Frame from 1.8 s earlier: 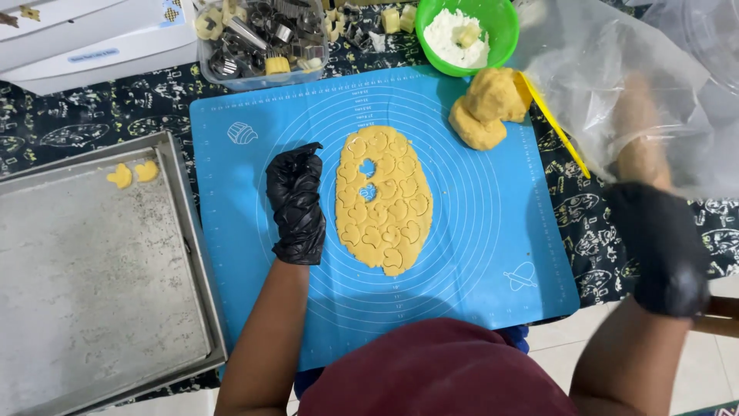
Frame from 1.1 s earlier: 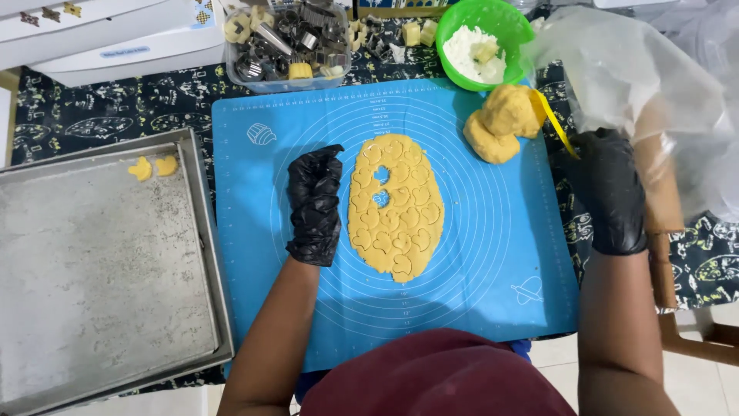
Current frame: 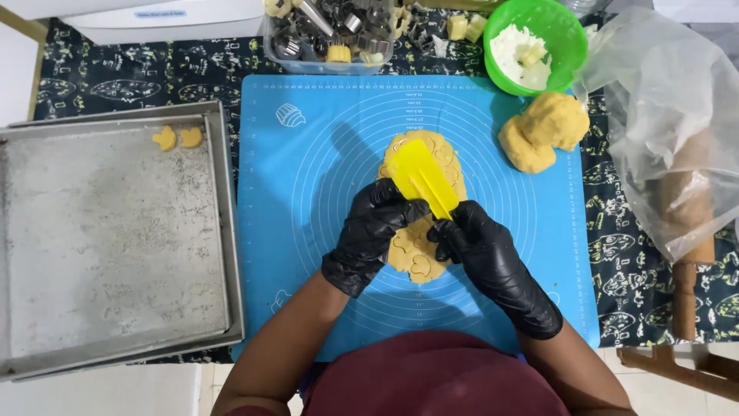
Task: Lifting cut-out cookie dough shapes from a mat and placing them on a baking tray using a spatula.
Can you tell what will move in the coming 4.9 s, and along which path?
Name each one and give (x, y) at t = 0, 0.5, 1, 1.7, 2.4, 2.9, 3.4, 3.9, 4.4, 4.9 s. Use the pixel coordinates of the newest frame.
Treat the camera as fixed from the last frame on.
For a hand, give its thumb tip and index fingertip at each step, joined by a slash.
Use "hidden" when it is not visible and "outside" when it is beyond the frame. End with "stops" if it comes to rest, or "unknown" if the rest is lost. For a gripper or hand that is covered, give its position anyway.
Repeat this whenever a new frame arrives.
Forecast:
yellow plastic spatula: (425, 181) (426, 199) (456, 206) (445, 189) (453, 180) (501, 149) (476, 137) (470, 138) (471, 144) (465, 149)
left hand: (434, 215)/(418, 194) (420, 210)/(417, 194) (405, 187)/(397, 178) (426, 187)/(394, 157) (421, 193)/(411, 173) (370, 170)/(365, 136) (388, 167)/(361, 124) (372, 170)/(342, 128) stops
right hand: (424, 223)/(437, 226) (453, 240)/(455, 242) (495, 236)/(489, 242) (467, 229)/(463, 229) (474, 219)/(475, 210) (513, 196)/(514, 187) (494, 184)/(493, 163) (498, 167)/(497, 147) (504, 169)/(505, 152) (493, 160)/(486, 151)

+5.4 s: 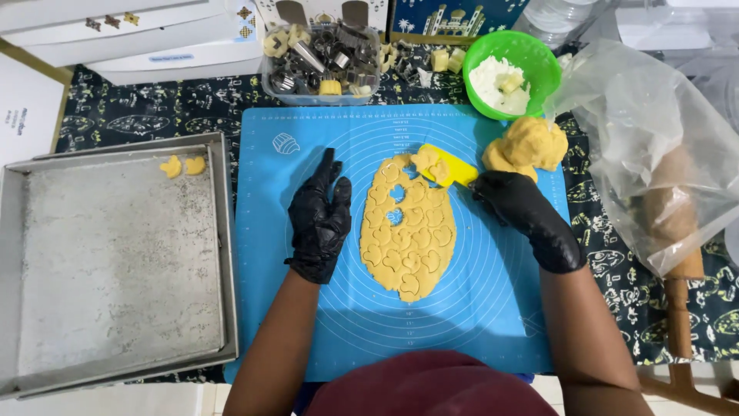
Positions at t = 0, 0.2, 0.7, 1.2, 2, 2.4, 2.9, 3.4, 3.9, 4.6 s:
yellow plastic spatula: (451, 169) (444, 172) (421, 183) (445, 175) (444, 174) (445, 172) (441, 166) (429, 168) (450, 154) (474, 155)
crescent dough cookie: (426, 158) (412, 166) (386, 186) (355, 197) (153, 172) stops
crescent dough cookie: (440, 171) (430, 176) (406, 189) (431, 179) (431, 178) (433, 176) (428, 169) (417, 175) (411, 177) (442, 209)
left hand: (348, 182)/(336, 153) (374, 187)/(364, 150) (384, 199)/(384, 183) (360, 203)/(353, 183) (149, 172)/(119, 157) (138, 178)/(120, 162) (281, 169)/(284, 143) (390, 195)/(387, 166) (387, 192)/(385, 167) (445, 214)/(434, 186)
right hand: (475, 186)/(477, 198) (472, 211)/(468, 188) (451, 218)/(449, 201) (464, 202)/(466, 202) (470, 205)/(466, 194) (468, 198)/(468, 198) (450, 208)/(458, 198) (456, 199)/(465, 192) (465, 192)/(474, 186) (461, 204)/(461, 203)

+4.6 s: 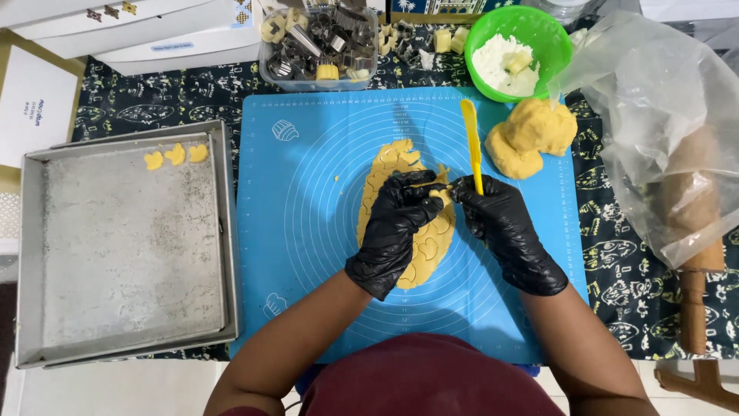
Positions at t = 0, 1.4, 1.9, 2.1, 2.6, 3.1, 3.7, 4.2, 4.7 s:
yellow plastic spatula: (472, 141) (468, 143) (471, 146) (470, 145) (470, 129) (429, 129) (421, 149) (428, 149) (421, 150)
crescent dough cookie: (439, 196) (125, 166) (139, 162) stops
left hand: (441, 202)/(432, 173) (124, 159)/(98, 149) (121, 162)/(80, 131) (95, 154)/(68, 136) (268, 129)/(232, 95) (334, 158)/(328, 127) (339, 158)/(327, 128) (372, 160)/(339, 120) (383, 163)/(355, 127)
right hand: (458, 192)/(459, 190) (469, 178)/(470, 165) (470, 176)/(472, 167) (470, 177)/(475, 163) (478, 173)/(488, 165) (457, 161)/(462, 144) (453, 168)/(437, 146) (456, 176)/(451, 159) (433, 181)/(446, 168)

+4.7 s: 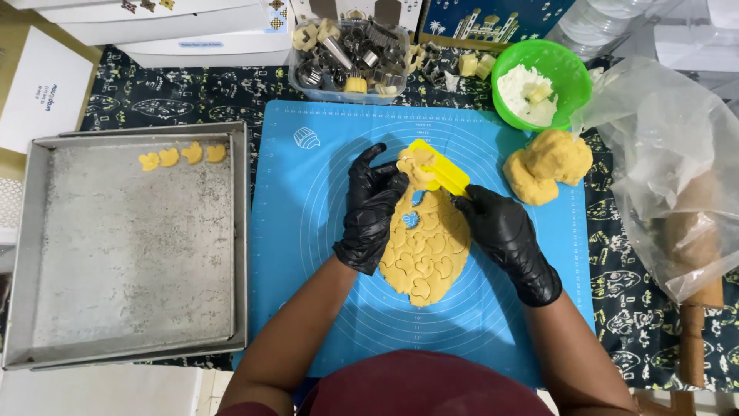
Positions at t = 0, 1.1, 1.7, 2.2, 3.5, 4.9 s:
yellow plastic spatula: (443, 170) (467, 149) (450, 156) (450, 159) (456, 157) (482, 207)
crescent dough cookie: (408, 164) (402, 173) (128, 160) (126, 159) (131, 152) (141, 158)
left hand: (410, 180)/(384, 142) (398, 184)/(382, 149) (125, 160)/(97, 160) (121, 160)/(109, 159) (149, 166)/(136, 162) (402, 214)/(399, 196)
right hand: (454, 201)/(466, 189) (464, 191)/(484, 178) (460, 191)/(469, 186) (460, 193)/(472, 199) (471, 191)/(485, 186) (495, 229)/(503, 224)

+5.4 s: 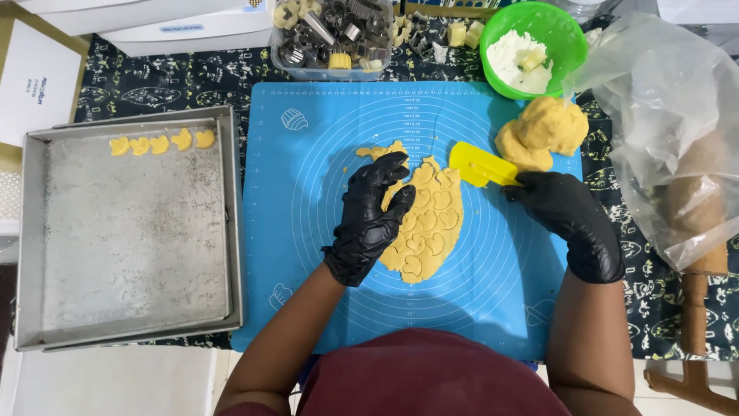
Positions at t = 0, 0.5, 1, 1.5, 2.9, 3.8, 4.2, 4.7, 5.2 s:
yellow plastic spatula: (483, 168) (478, 184) (487, 181) (479, 185) (499, 130) (474, 140) (484, 129) (477, 133) (479, 143)
small dough scrap: hidden hidden (450, 181) (450, 181) (439, 174) (450, 183) (441, 176) (386, 158) (400, 158)
left hand: (409, 191)/(400, 160) (403, 195)/(393, 165) (425, 192)/(421, 164) (428, 184)/(426, 157) (437, 172)/(430, 149) (456, 188)/(450, 166) (444, 194)/(436, 155) (389, 174)/(378, 141) (414, 177)/(405, 134)
right hand: (507, 192)/(516, 181) (501, 206)/(504, 196) (508, 205)/(512, 194) (506, 203)/(498, 206) (483, 174)/(492, 170) (464, 186)/(466, 188) (476, 172)/(472, 180) (471, 172)/(477, 172) (484, 175)/(505, 165)

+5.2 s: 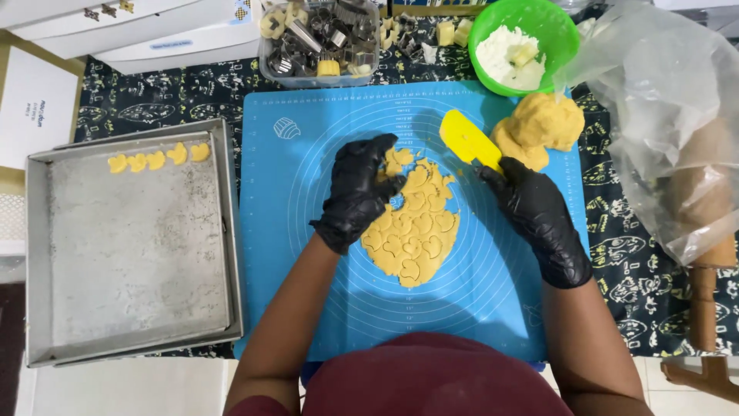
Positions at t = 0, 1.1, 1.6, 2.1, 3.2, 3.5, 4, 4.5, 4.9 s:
yellow plastic spatula: (471, 142) (479, 160) (487, 157) (455, 177) (446, 167) (445, 158) (454, 144) stops
crescent dough cookie: (417, 177) (417, 177) (417, 177) (417, 177) (409, 164) (403, 158) (242, 161) (109, 168) (107, 165)
small dough scrap: (390, 162) hidden (349, 137) stops
left hand: (406, 180)/(395, 137) (396, 149)/(380, 116) (422, 172)/(409, 145) (422, 169)/(407, 143) (415, 170)/(403, 148) (409, 164)/(399, 146) (200, 170)/(207, 163) (91, 159)/(78, 159) (95, 162)/(86, 160)
right hand: (477, 175)/(499, 163) (491, 185)/(509, 178) (495, 184)/(514, 184) (460, 200)/(482, 197) (462, 193)/(482, 183) (469, 175)/(489, 168) (477, 166)/(489, 165) (479, 168)/(486, 156) (478, 166)/(495, 166)

